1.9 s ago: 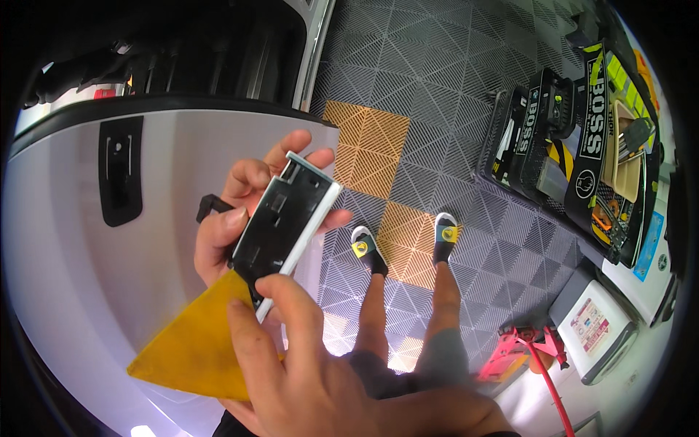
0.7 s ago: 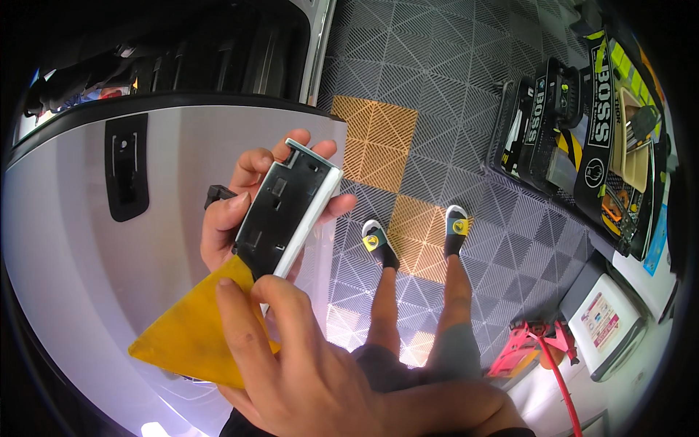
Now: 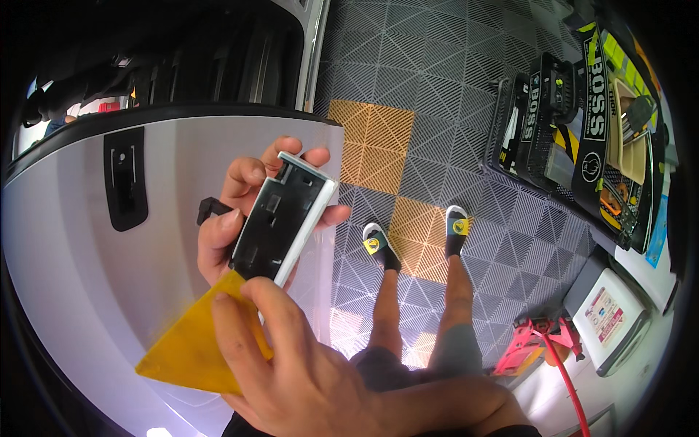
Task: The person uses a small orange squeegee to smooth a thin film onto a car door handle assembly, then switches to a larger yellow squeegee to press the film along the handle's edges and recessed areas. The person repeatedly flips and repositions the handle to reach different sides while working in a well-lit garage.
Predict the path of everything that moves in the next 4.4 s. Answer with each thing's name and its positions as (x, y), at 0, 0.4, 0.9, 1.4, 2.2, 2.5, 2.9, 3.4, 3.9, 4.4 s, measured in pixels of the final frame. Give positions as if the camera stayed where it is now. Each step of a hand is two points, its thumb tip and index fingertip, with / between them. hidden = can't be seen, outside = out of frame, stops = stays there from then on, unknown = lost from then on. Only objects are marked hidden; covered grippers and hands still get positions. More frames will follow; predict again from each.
white and black car door handle: (270, 238) (284, 231) (267, 288) (277, 282) (277, 285) (276, 285) (273, 281) (264, 265) (256, 250) (253, 293)
yellow triangular squeegee: (200, 344) (222, 339) (265, 281) (261, 282) (272, 279) (269, 302) (259, 284) (629, 223) (648, 178) hidden
narrow orange plastic pry tool: hidden hidden hidden hidden hidden hidden hidden hidden (606, 217) (604, 197)
left hand: (227, 223)/(259, 181) (237, 200)/(286, 166) (278, 180)/(307, 161) (283, 179)/(312, 160) (293, 185)/(317, 171) (292, 185)/(317, 172) (282, 178)/(303, 165) (275, 184)/(290, 177) (243, 187)/(259, 178) (261, 193)/(281, 172)
right hand: (230, 347)/(228, 300) (251, 364)/(247, 282) (272, 290)/(277, 249) (268, 279)/(273, 252) (287, 285)/(289, 248) (279, 288)/(280, 246) (268, 271)/(268, 248) (609, 214)/(612, 173) unknown

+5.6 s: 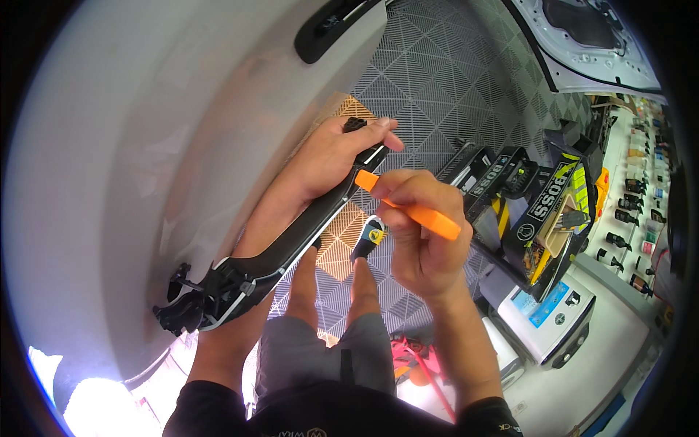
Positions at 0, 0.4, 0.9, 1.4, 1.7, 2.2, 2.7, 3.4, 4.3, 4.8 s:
white and black car door handle: (306, 227) (303, 232) (305, 232) (303, 233) (301, 239) (382, 164) (385, 223) (480, 251) (402, 200) (400, 199)
narrow orange plastic pry tool: (415, 211) (357, 213) (406, 220) (392, 187) (357, 173) (291, 256) (476, 207) (491, 234) (458, 186) (456, 186)
left hand: (389, 122)/(395, 149) (378, 141)/(395, 145) (372, 146)/(394, 143) (378, 150)/(397, 146) (393, 163)/(404, 147) (386, 145)/(407, 147) (428, 132)/(406, 119) (449, 258)/(481, 163) (342, 85)/(389, 87) (345, 84)/(397, 92)
right hand: (378, 211)/(396, 191) (335, 217)/(335, 197) (352, 226)/(372, 203) (351, 207)/(364, 185) (345, 204)/(359, 183) (316, 244)/(320, 224) (468, 180)/(450, 161) (496, 223)/(485, 192) (456, 171)/(439, 150) (454, 167)/(435, 145)

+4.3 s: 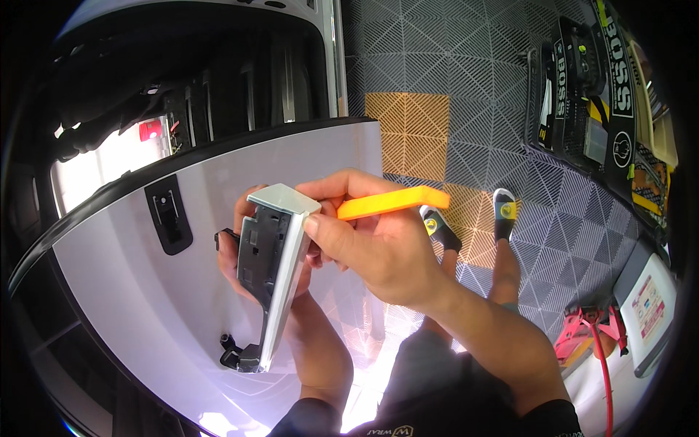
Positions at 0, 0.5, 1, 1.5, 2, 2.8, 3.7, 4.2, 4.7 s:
white and black car door handle: (275, 282) (277, 280) (288, 277) (295, 278) (283, 295) (274, 309) (332, 307) (332, 317) (300, 308)
narrow orange plastic pry tool: (388, 202) (387, 202) (390, 196) (397, 194) (340, 321) (313, 323) (386, 262) (379, 226) (333, 327)
left hand: (205, 241)/(251, 185) (210, 233)/(257, 182) (234, 222)/(283, 190) (245, 212)/(287, 182) (252, 220)/(295, 219) (241, 238)/(296, 223) (362, 304)/(358, 260) (378, 318)/(351, 265) (335, 336)/(303, 271)
right hand: (305, 227)/(300, 206) (314, 216)/(306, 198) (319, 208)/(318, 193) (345, 201)/(341, 198) (315, 304)/(318, 289) (295, 290)/(296, 278) (380, 279)/(376, 215) (340, 198)/(344, 194) (334, 312)/(320, 281)

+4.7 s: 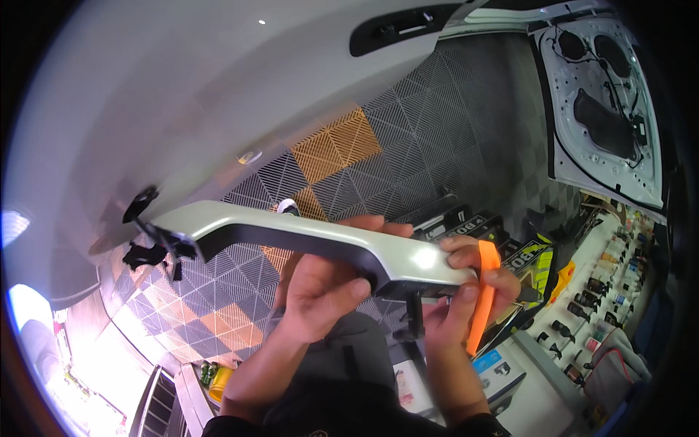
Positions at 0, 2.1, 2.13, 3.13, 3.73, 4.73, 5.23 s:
white and black car door handle: (311, 237) (412, 297) (412, 297) (399, 293) (396, 318) (426, 332) (426, 307)
narrow orange plastic pry tool: (485, 295) (465, 293) (463, 295) (439, 294) (442, 311) (484, 321) (483, 305)
left hand: (366, 293)/(376, 216) (395, 333)/(423, 278) (397, 331)/(419, 278) (366, 283)/(397, 272) (387, 306)/(399, 310) (400, 358)/(406, 351) (396, 302)/(404, 309)
right hand: (467, 285)/(487, 269) (447, 259)/(458, 244) (448, 259)/(458, 245) (412, 261)/(448, 244) (421, 275)/(454, 262) (464, 307)/(476, 295) (451, 331)/(472, 282)

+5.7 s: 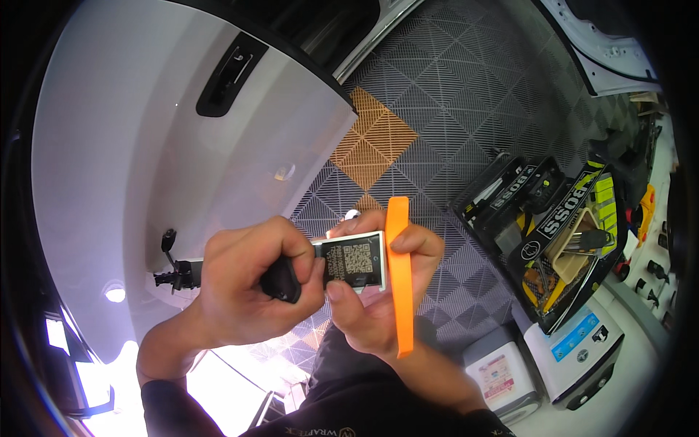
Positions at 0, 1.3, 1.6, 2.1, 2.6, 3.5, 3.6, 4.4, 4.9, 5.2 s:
white and black car door handle: (328, 263) (325, 259) (328, 251) (330, 257) (330, 244) (333, 242) (333, 243) (300, 263) (287, 262) (290, 247)
narrow orange plastic pry tool: (401, 275) (404, 269) (400, 265) (405, 273) (400, 267) (403, 266) (401, 267) (400, 282) (387, 287) (403, 280)
left hand: (319, 265)/(297, 270) (315, 266)/(287, 261) (314, 256)/(289, 249) (317, 260)/(287, 259) (319, 247)/(295, 239) (318, 246)/(290, 235) (316, 250)/(289, 240) (344, 308)/(330, 226) (324, 275)/(299, 235) (324, 249)/(305, 225)
right hand: (323, 288)/(395, 241) (326, 287)/(398, 230) (319, 286)/(399, 226) (325, 290)/(402, 232) (329, 273)/(398, 222) (335, 266)/(398, 211) (336, 270)/(399, 216) (338, 287)/(406, 224) (323, 287)/(393, 219) (332, 268)/(399, 211)

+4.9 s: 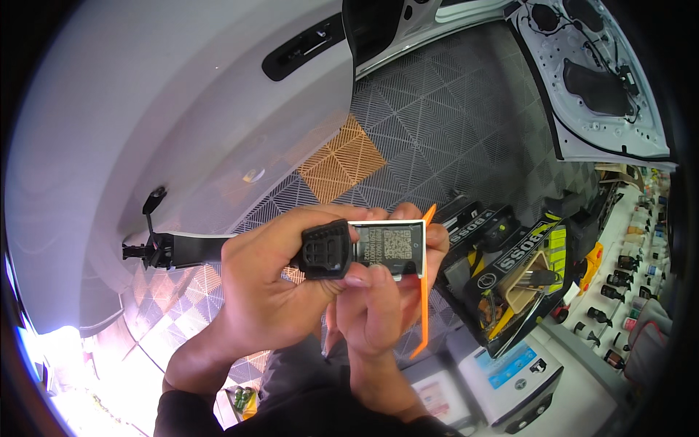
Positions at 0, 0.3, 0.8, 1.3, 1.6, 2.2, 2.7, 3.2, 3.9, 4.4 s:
white and black car door handle: (325, 249) (324, 236) (331, 222) (325, 215) (326, 223) (253, 242) (281, 236) (257, 212) (258, 175) (253, 164)
narrow orange plastic pry tool: (424, 282) (427, 280) (432, 260) (423, 266) (424, 267) (438, 269) (436, 249) (397, 285) (301, 215) (300, 190)
left hand: (369, 266)/(356, 222) (368, 241)/(350, 215) (371, 202)/(343, 197) (365, 200)/(347, 195) (368, 207)/(345, 201) (380, 213)/(354, 198) (373, 217)/(367, 181) (339, 168)/(349, 149) (333, 125)/(365, 114) (334, 118)/(345, 108)
right hand: (363, 278)/(429, 224) (363, 262)/(427, 220) (382, 243)/(429, 208) (356, 240)/(410, 209) (355, 242)/(415, 208) (385, 245)/(419, 204) (379, 227)/(412, 194) (378, 249)/(375, 238) (302, 175)/(315, 179) (296, 150)/(306, 156)

